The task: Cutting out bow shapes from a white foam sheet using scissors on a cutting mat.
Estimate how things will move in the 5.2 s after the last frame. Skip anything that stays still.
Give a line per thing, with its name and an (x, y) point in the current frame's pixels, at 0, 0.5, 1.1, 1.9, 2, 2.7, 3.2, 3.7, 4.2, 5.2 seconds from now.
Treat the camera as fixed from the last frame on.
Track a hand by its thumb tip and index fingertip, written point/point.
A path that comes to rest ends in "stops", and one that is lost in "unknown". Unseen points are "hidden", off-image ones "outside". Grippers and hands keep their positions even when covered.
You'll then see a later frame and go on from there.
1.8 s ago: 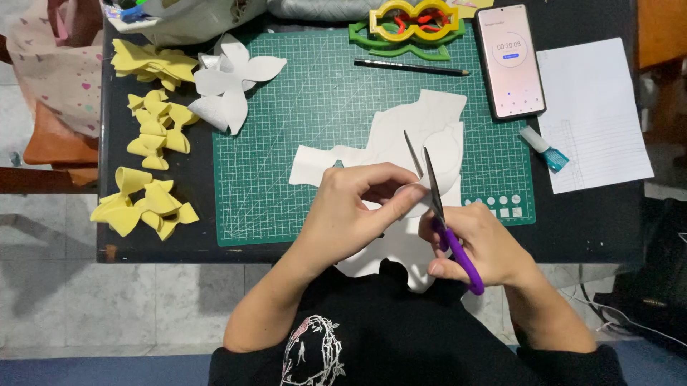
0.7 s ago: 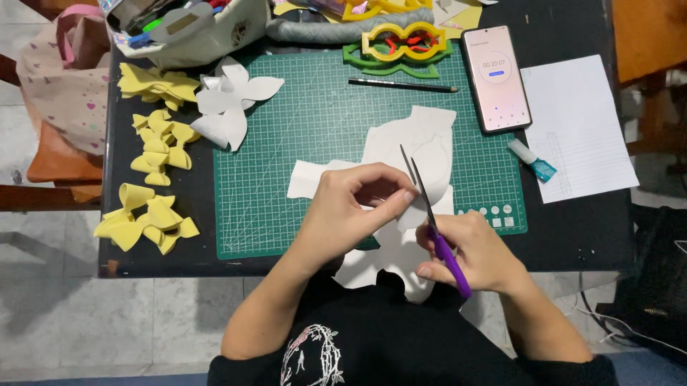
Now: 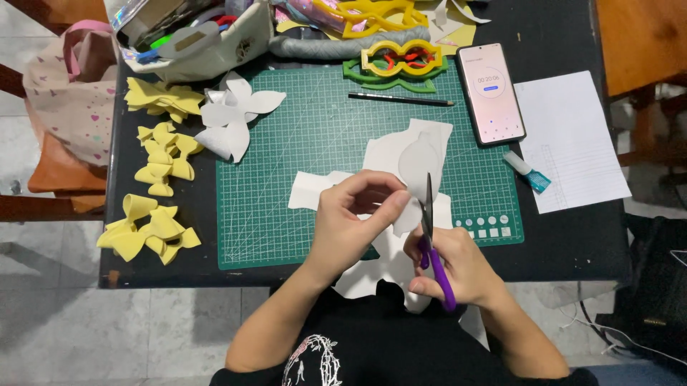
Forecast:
small white foam bow cutout: (414, 195) (419, 197) (415, 201) (415, 200) (414, 201) (416, 205) (413, 204) (413, 205) (420, 211) (424, 213)
left hand: (405, 198)/(402, 193) (416, 206)/(409, 202) (410, 207)/(406, 204) (411, 206)/(407, 201) (411, 202)/(408, 199) (412, 205)/(410, 204) (410, 205)/(407, 204) (415, 203)/(412, 197) (422, 212)/(413, 214) (416, 208)/(396, 219)
right hand: (403, 290)/(418, 262) (402, 286)/(414, 262) (407, 291)/(415, 264) (400, 274)/(414, 262) (397, 276)/(414, 264) (396, 269)/(413, 258) (393, 268)/(413, 261) (393, 275)/(412, 264) (398, 281)/(403, 259) (390, 277)/(393, 253)

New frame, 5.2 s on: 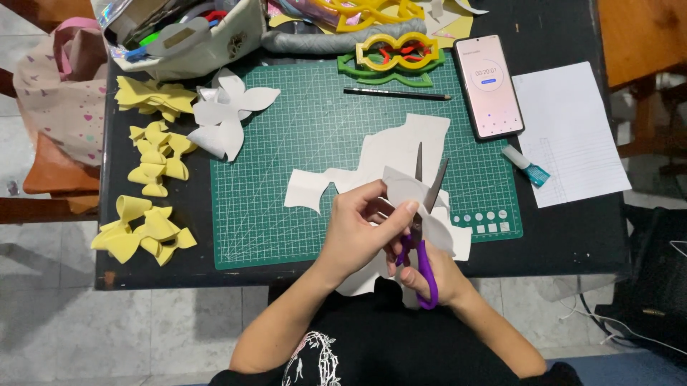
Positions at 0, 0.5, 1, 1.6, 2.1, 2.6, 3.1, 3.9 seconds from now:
small white foam bow cutout: (421, 210) (420, 209) (418, 209) (412, 210) (412, 214) (409, 215) (408, 199) (402, 202)
left hand: (412, 205)/(392, 216) (415, 206)/(392, 218) (416, 200)/(393, 220) (413, 199)/(400, 211) (410, 203)/(407, 204) (410, 205)/(406, 206) (415, 201)/(413, 200) (410, 205)/(408, 206)
right hand: (387, 274)/(390, 250) (399, 275)/(398, 261) (399, 274)/(403, 263) (397, 265)/(409, 261) (399, 266)/(405, 263) (408, 264)/(425, 266) (403, 270)/(408, 258) (405, 275)/(422, 266)

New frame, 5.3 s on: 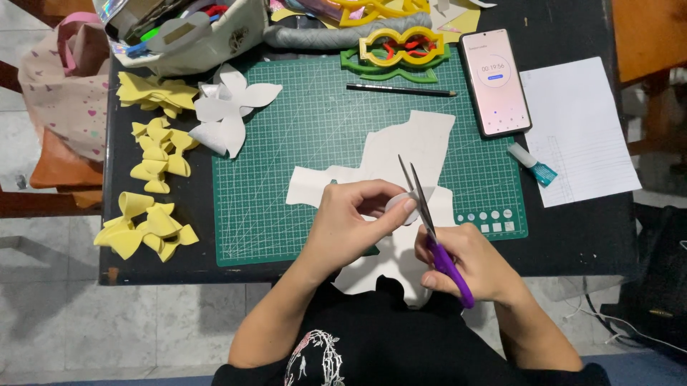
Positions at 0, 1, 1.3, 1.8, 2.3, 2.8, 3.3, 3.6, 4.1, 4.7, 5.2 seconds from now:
purple-handled scissors: (432, 233) (432, 230) (424, 224) (422, 221) (423, 220) (430, 218) (435, 215) (442, 202) (422, 154) (595, 277) (586, 242)
small white foam bow cutout: (403, 208) (409, 214) (413, 225) (411, 225) (407, 218) (383, 210) (382, 208) (374, 196) (347, 182) (330, 174) (218, 197)
thin white foam scrap: hidden hidden hidden hidden hidden hidden hidden (396, 185) (402, 159) (554, 276) hidden
left hand: (411, 204)/(411, 203) (411, 200)/(409, 200) (415, 199)/(413, 199) (414, 202)/(414, 203) (412, 195)/(410, 192) (396, 193)/(397, 190) (399, 195)/(398, 188) (386, 184)/(387, 179) (330, 172)/(329, 163) (315, 165)/(312, 163) (206, 173)/(210, 170)
right hand: (412, 280)/(432, 265) (412, 278)/(431, 262) (399, 266)/(412, 257) (391, 261)/(409, 255) (399, 256)/(414, 249) (416, 266)/(439, 247) (422, 262)/(452, 244) (427, 243)/(454, 234) (401, 182)/(420, 173) (564, 312)/(572, 301) (537, 265)/(549, 255)

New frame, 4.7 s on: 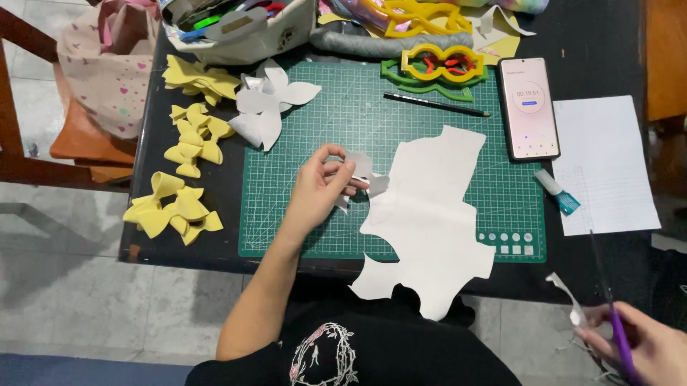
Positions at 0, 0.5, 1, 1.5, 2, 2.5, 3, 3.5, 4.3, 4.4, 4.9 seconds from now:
purple-handled scissors: (612, 307) (611, 269) (564, 252) (538, 250) (531, 236) (558, 227) (524, 222) (491, 227) (494, 232) (494, 231) (497, 238)
small white foam bow cutout: (366, 175) (258, 183) (258, 169) (250, 184) stops
large white foam sheet: (424, 217) (424, 217) (424, 217) (424, 212) (420, 234) (424, 198) (426, 188) (414, 185) (406, 188) stops
left hand: (353, 164)/(349, 162) (249, 159)/(252, 158) (268, 163)/(256, 148) (402, 208)/(383, 158) (415, 244)/(425, 234) (435, 216)/(444, 219) (438, 224)/(426, 240) (416, 235)/(397, 259) (419, 239)/(408, 244) (420, 239)/(407, 244) (424, 233)/(408, 239)
right hand: (577, 337)/(586, 328) (558, 288)/(571, 279) (519, 269)/(533, 256) (500, 265)/(513, 260) (494, 251)/(510, 248) (500, 247)/(520, 235) (477, 235)/(491, 236) (451, 241)/(465, 240) (448, 239)/(465, 242) stops

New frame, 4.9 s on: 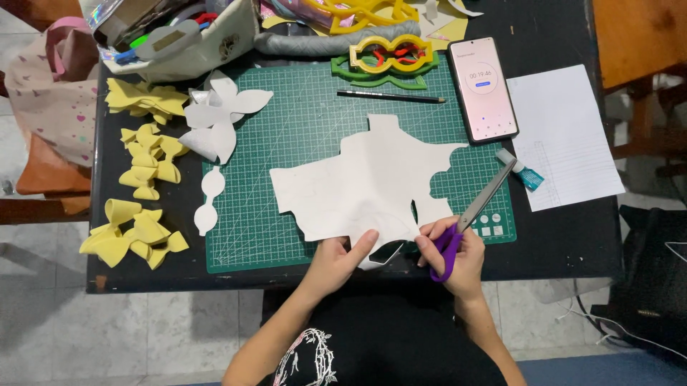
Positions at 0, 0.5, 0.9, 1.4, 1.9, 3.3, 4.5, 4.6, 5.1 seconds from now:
purple-handled scissors: (460, 226) (458, 228) (456, 228) (463, 218) (468, 209) (533, 269) (538, 266) stops
left hand: (385, 231)/(374, 238) (388, 230)/(374, 251) (383, 227)/(381, 228) (422, 223)/(385, 229) (390, 214)/(385, 199) (392, 216)/(384, 207) (425, 209)/(372, 221) (420, 210)/(369, 222) (423, 215)/(372, 230)
right hand: (416, 236)/(432, 238) (414, 237)/(430, 239) (412, 239)/(428, 240) (421, 236)/(435, 236) (424, 225)/(438, 224) (533, 277)/(517, 288) (541, 272)/(528, 284) stops

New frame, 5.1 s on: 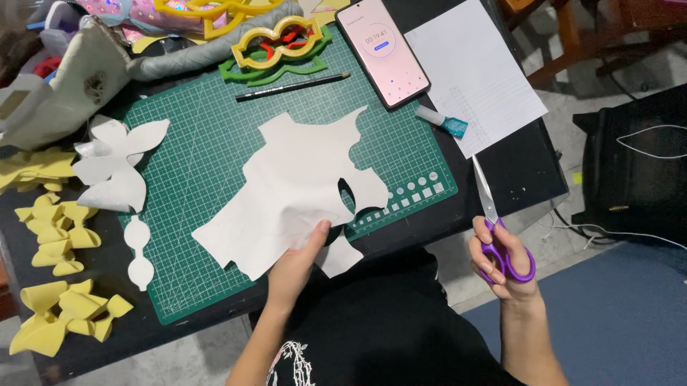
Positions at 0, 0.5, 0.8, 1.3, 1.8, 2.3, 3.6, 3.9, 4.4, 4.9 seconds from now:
left hand: (351, 214)/(318, 237) (323, 222)/(326, 218) (323, 225)/(326, 214) (349, 208)/(321, 234) (323, 225)/(326, 215) (349, 205)/(314, 213) (350, 216)/(316, 237) (349, 205)/(316, 227) (351, 211)/(317, 228) (350, 218)/(315, 233)

